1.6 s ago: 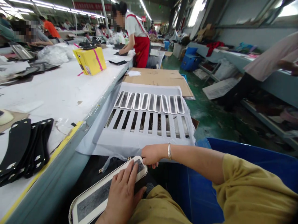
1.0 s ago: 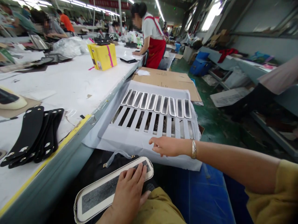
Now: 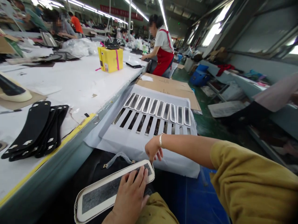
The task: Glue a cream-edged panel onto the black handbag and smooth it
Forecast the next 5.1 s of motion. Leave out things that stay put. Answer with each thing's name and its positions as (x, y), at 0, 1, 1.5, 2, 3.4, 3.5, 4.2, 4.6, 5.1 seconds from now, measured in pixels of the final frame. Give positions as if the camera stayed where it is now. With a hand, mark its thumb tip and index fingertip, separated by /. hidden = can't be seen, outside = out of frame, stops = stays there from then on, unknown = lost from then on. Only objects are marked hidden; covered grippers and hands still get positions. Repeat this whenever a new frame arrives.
black handbag: (112, 171) (117, 167) (115, 171) (114, 170) (120, 207) (122, 207) (110, 171) stops
left hand: (150, 195)/(148, 170) (147, 191)/(148, 167) (143, 191)/(147, 170) (144, 193)/(147, 170) (114, 220)/(108, 190) (112, 215)/(106, 183) (146, 201)/(142, 176) (146, 200)/(145, 172) (144, 198)/(144, 172)
right hand: (150, 165)/(151, 162) (150, 160)/(155, 166) (152, 179)/(158, 188) (152, 166)/(158, 175) (144, 182)/(142, 170) (143, 181)/(140, 164) (146, 161)/(145, 154) (146, 161)/(147, 154) (152, 168)/(154, 176)

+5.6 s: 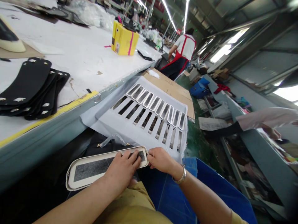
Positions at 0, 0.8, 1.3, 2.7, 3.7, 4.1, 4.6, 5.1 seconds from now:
cream-edged grey panel: (108, 166) (107, 167) (107, 167) (106, 168) (113, 164) (114, 163) (113, 165) (114, 163)
black handbag: (106, 151) (104, 150) (105, 150) (105, 150) (105, 185) (106, 185) (99, 151) (104, 149)
left hand: (135, 181)/(141, 158) (135, 183)/(141, 158) (136, 182)/(141, 159) (137, 181)/(141, 159) (63, 172)/(55, 180) (72, 179)/(61, 195) (71, 181)/(62, 197) (70, 179)/(59, 196)
right hand: (150, 157)/(150, 164) (147, 150)/(148, 160) (147, 154)/(148, 158) (144, 154)/(147, 161) (139, 155)/(147, 161) (140, 154)/(143, 148) (82, 191)/(79, 188) (78, 197)/(77, 188)

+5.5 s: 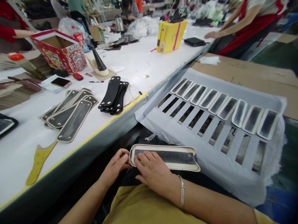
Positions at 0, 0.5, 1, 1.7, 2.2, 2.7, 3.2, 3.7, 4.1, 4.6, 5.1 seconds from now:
black handbag: (157, 142) (158, 142) (159, 142) (161, 141) (160, 141) (159, 141) (159, 141) (164, 145) (163, 177) (162, 177) (161, 175)
left hand: (129, 155)/(130, 157) (133, 157)/(133, 157) (132, 155)/(133, 157) (137, 158)/(131, 164) (133, 152)/(129, 163) (138, 152)/(130, 157) (139, 152)/(130, 157) (138, 155)/(132, 163) (138, 155)/(132, 160) (138, 154)/(134, 160) (140, 153)/(132, 158)
right hand: (137, 178)/(135, 160) (139, 182)/(136, 163) (140, 181)/(137, 164) (142, 180)/(138, 165) (141, 182)/(138, 165) (141, 182)/(137, 164) (141, 185)/(138, 166) (138, 181)/(143, 153) (201, 155)/(203, 159) (199, 161)/(199, 160) (198, 164)/(198, 165)

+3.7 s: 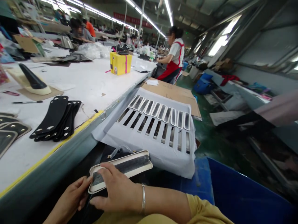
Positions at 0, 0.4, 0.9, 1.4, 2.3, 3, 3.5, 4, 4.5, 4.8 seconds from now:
black handbag: (120, 156) (121, 187) (120, 188) (119, 186) (117, 188) (119, 186) (123, 185) (123, 186) stops
left hand: (93, 177)/(87, 190) (94, 177)/(87, 187) (93, 175)/(90, 185) (95, 173)/(87, 184) (106, 164)/(108, 157) (112, 163)/(121, 157) (125, 159)/(131, 155) (125, 160)/(132, 158) stops
right hand: (91, 205)/(96, 172) (146, 154)/(149, 156) (147, 159)/(150, 158) (146, 162)/(149, 163) (132, 156)/(130, 153) (137, 154)/(133, 155) (142, 153)/(139, 154) (143, 156)/(139, 156) (143, 158)/(140, 156) (141, 160)/(137, 157)

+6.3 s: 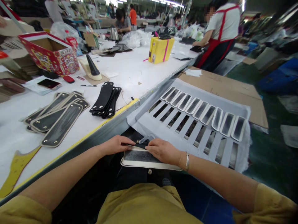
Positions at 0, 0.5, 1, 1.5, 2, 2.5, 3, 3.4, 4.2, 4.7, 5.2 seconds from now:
black handbag: (147, 174) (146, 173) (145, 174) (145, 174) (144, 174) (146, 144) (146, 144) (146, 144) (145, 145) (144, 171) (149, 172)
left hand: (131, 148)/(136, 145) (128, 150)/(136, 150) (127, 149)/(135, 148) (125, 149)/(131, 149) (124, 154)/(130, 151) (124, 164)/(127, 162) (126, 164)/(129, 165) (126, 164)/(128, 166) (127, 162)/(128, 165) (129, 166)/(136, 160) (142, 166)/(143, 165)
right hand: (150, 152)/(146, 150) (147, 153)/(142, 149) (147, 153)/(141, 150) (142, 153)/(136, 150) (143, 156)/(139, 153) (139, 166)/(140, 168) (138, 165)/(141, 170) (139, 165)/(141, 170) (138, 163)/(140, 167) (149, 166)/(152, 165) (156, 165)/(155, 169)

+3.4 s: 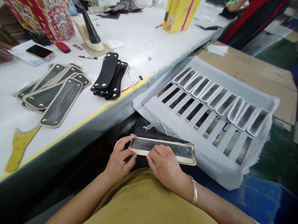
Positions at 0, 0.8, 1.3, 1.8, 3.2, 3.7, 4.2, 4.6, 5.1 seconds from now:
black handbag: (157, 133) (156, 134) (155, 163) (160, 165) (164, 137) stops
left hand: (134, 153)/(136, 155) (136, 151)/(136, 154) (138, 156)/(146, 150) (153, 157)/(153, 157) (162, 172)/(170, 163) (170, 173)/(173, 162) (178, 176)/(186, 168) (180, 174)/(188, 167) (181, 175)/(191, 167)
right hand: (149, 155)/(151, 161) (148, 153)/(150, 157) (160, 159)/(164, 158) (168, 159)/(168, 162) (186, 162)/(185, 165) (185, 162)/(185, 163) (198, 168)/(196, 167) (197, 165)/(195, 166) (199, 169)/(201, 165)

